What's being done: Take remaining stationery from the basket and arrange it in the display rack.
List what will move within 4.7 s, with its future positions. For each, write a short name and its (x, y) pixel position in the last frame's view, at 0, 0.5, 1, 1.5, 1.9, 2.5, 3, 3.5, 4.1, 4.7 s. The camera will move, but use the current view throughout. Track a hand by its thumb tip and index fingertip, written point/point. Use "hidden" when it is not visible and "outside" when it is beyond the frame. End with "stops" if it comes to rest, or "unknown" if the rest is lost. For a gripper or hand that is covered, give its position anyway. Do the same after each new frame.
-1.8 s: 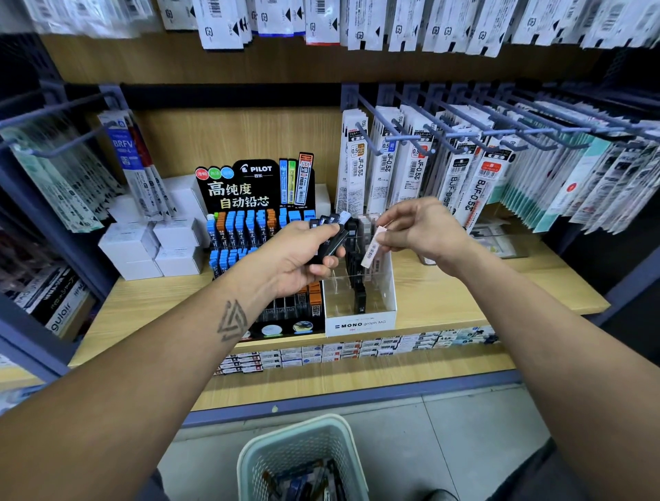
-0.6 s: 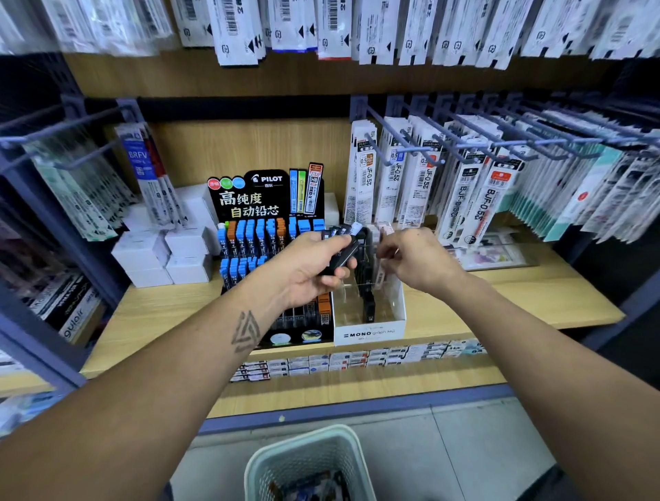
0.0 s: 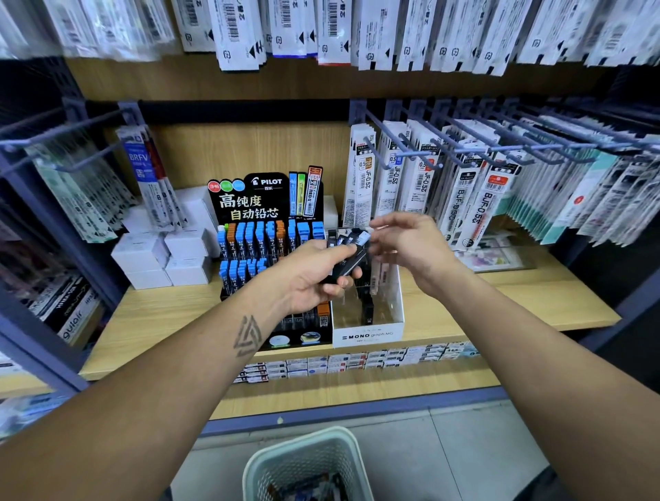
pale blue lead refill case: (362, 239) (375, 237) (378, 231) (367, 234) (381, 223) (347, 267) stops
bunch of black lead refill cases: (346, 258) (336, 257) (320, 242) (305, 245) (317, 242) (313, 245) (314, 245) (317, 247) (321, 255) (325, 260)
left hand: (354, 253)/(355, 260) (344, 251)/(345, 256) (327, 233)/(329, 241) (311, 235)/(314, 240) (323, 232)/(323, 237) (319, 234)/(319, 241) (319, 235)/(318, 240) (322, 237)/(321, 242) (330, 245)/(332, 251) (342, 261)/(340, 256)
right hand: (377, 240)/(370, 234) (392, 236)/(387, 229) (378, 235)/(378, 220) (383, 235)/(375, 230) (399, 221)/(393, 214) (347, 260)/(346, 252) (352, 261)/(346, 253) (351, 261)/(344, 256) (347, 224)/(345, 234) (344, 263)/(339, 242)

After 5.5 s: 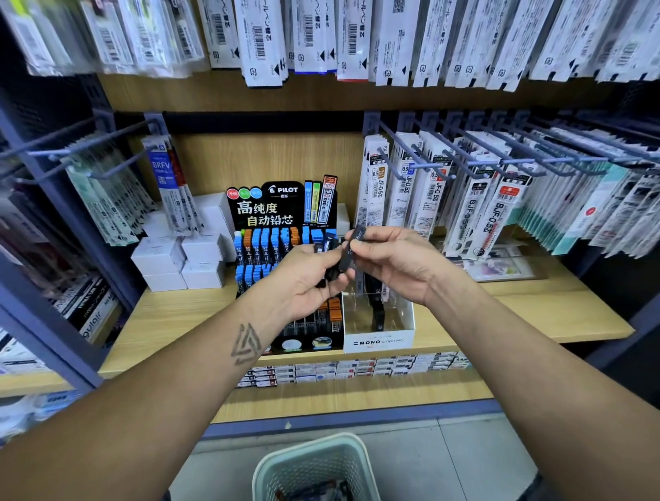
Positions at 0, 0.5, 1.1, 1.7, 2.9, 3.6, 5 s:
bunch of black lead refill cases: (332, 260) (314, 250) (315, 252) (317, 258) (323, 244) (308, 233) (309, 263)
black lead refill case: hidden hidden hidden hidden (352, 249) (342, 238) (346, 247)
left hand: (347, 253)/(351, 255) (326, 245)/(325, 247) (329, 250)/(325, 251) (332, 257)/(334, 257) (349, 255)/(345, 257) (334, 242)/(334, 245) (330, 244)/(332, 253)
right hand: (353, 250)/(347, 239) (378, 237)/(365, 235) (347, 234)/(344, 225) (342, 238)/(341, 234) (361, 236)/(361, 223) (357, 240)/(354, 227) (350, 235)/(341, 229)

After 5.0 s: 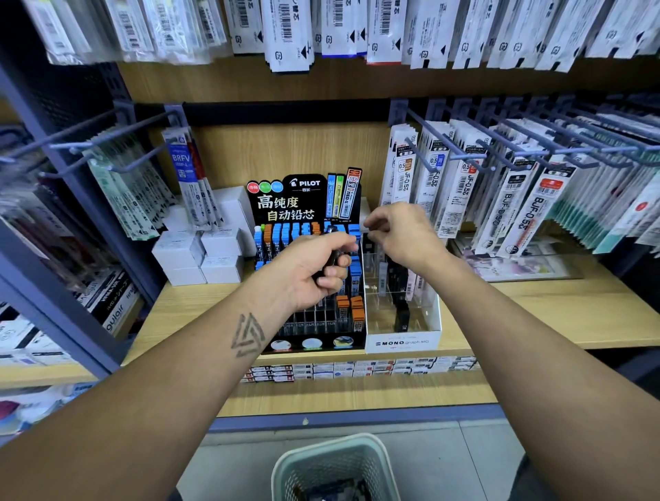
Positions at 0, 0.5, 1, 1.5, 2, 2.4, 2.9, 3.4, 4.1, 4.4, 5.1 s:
bunch of black lead refill cases: (332, 260) (344, 265) (342, 246) (334, 242) (334, 240) (339, 247) (357, 261) (359, 247) (363, 241) (366, 243) (364, 238)
black lead refill case: hidden (348, 256) (387, 231) (385, 229) (370, 238) (367, 244) hidden hidden hidden hidden hidden
left hand: (354, 241)/(356, 250) (340, 219)/(364, 261) (342, 217)/(349, 252) (334, 215)/(342, 247) (333, 214)/(341, 247) (337, 217)/(349, 253) (357, 228)/(379, 263) (359, 252)/(372, 253) (364, 243)/(375, 241) (365, 246)/(375, 243) (356, 242)/(358, 238)
right hand: (374, 231)/(364, 224) (351, 257)/(346, 242) (377, 216)/(365, 208) (379, 230)/(381, 220) (379, 238)/(365, 228) (369, 225)/(363, 222) (364, 250)/(360, 235) (395, 230)/(395, 220) (376, 255)/(375, 244) (367, 257)/(375, 253) (371, 252)/(370, 253)

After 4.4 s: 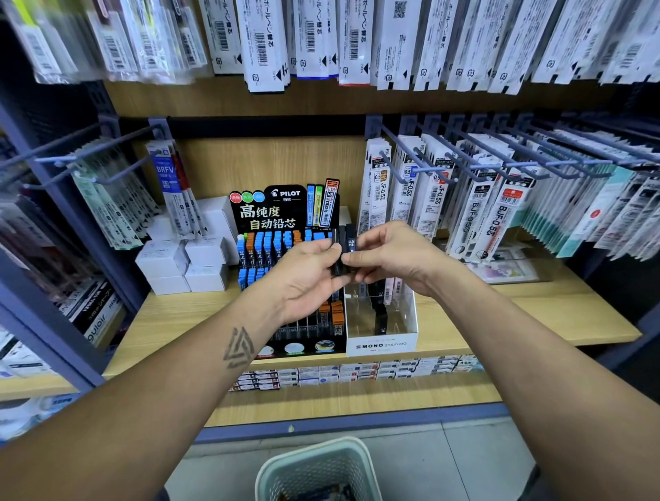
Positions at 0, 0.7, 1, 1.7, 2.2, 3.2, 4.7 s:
bunch of black lead refill cases: (343, 250) (341, 245) (336, 240) (337, 240) (332, 238) (327, 259) (364, 242)
left hand: (342, 253)/(352, 250) (333, 249)/(335, 245) (332, 235)/(334, 246) (339, 245)/(345, 253) (331, 237)/(336, 244) (330, 250)/(341, 258) (353, 270)/(351, 249)
right hand: (343, 263)/(351, 259) (348, 258)/(347, 259) (345, 255)/(345, 251) (341, 258)/(342, 253) (340, 253)/(337, 252) (353, 234)/(358, 231) (367, 242)/(368, 234)

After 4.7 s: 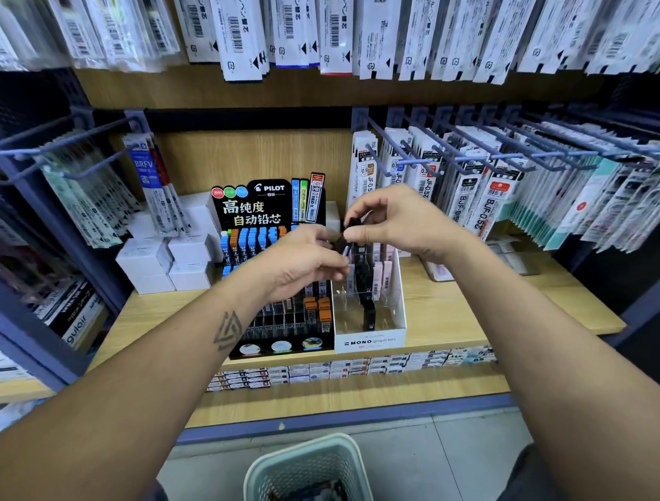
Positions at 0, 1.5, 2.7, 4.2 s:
bunch of black lead refill cases: (350, 238) (339, 271) (336, 281) (336, 281)
left hand: (339, 266)/(338, 244) (303, 262)/(313, 253) (282, 436)/(289, 447) outside
right hand: (352, 238)/(354, 229) (338, 281)/(337, 274) (313, 444)/(305, 450) outside

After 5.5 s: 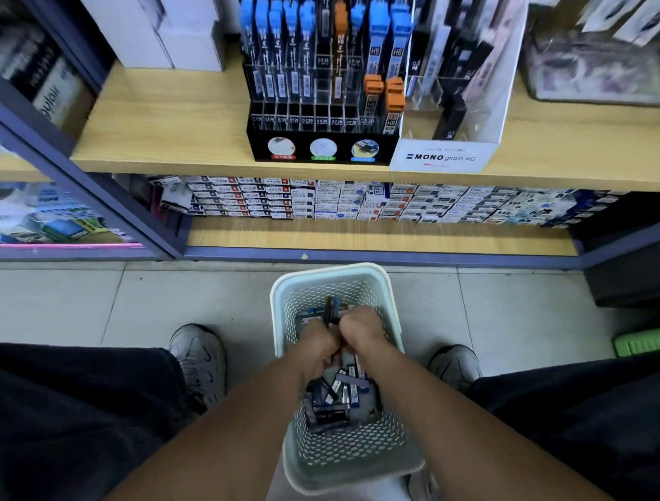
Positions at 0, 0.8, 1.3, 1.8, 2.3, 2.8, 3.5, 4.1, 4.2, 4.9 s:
bunch of assorted lead refill cases: (331, 313) (334, 346) (342, 278) (398, 1) outside outside outside outside outside outside
black lead refill case: hidden hidden hidden hidden outside (442, 34) (432, 14) hidden hidden hidden
orange-capped lead refill case: hidden hidden hidden hidden outside outside outside outside outside (401, 30)
left hand: (334, 336)/(343, 340) (351, 348)/(353, 344) (387, 270)/(370, 267) outside/(453, 12) outside outside outside outside outside outside
right hand: (345, 325)/(340, 330) (327, 308)/(317, 316) (326, 233)/(328, 245) outside outside (441, 31)/(431, 22) (441, 6)/(432, 2) outside outside (423, 14)/outside

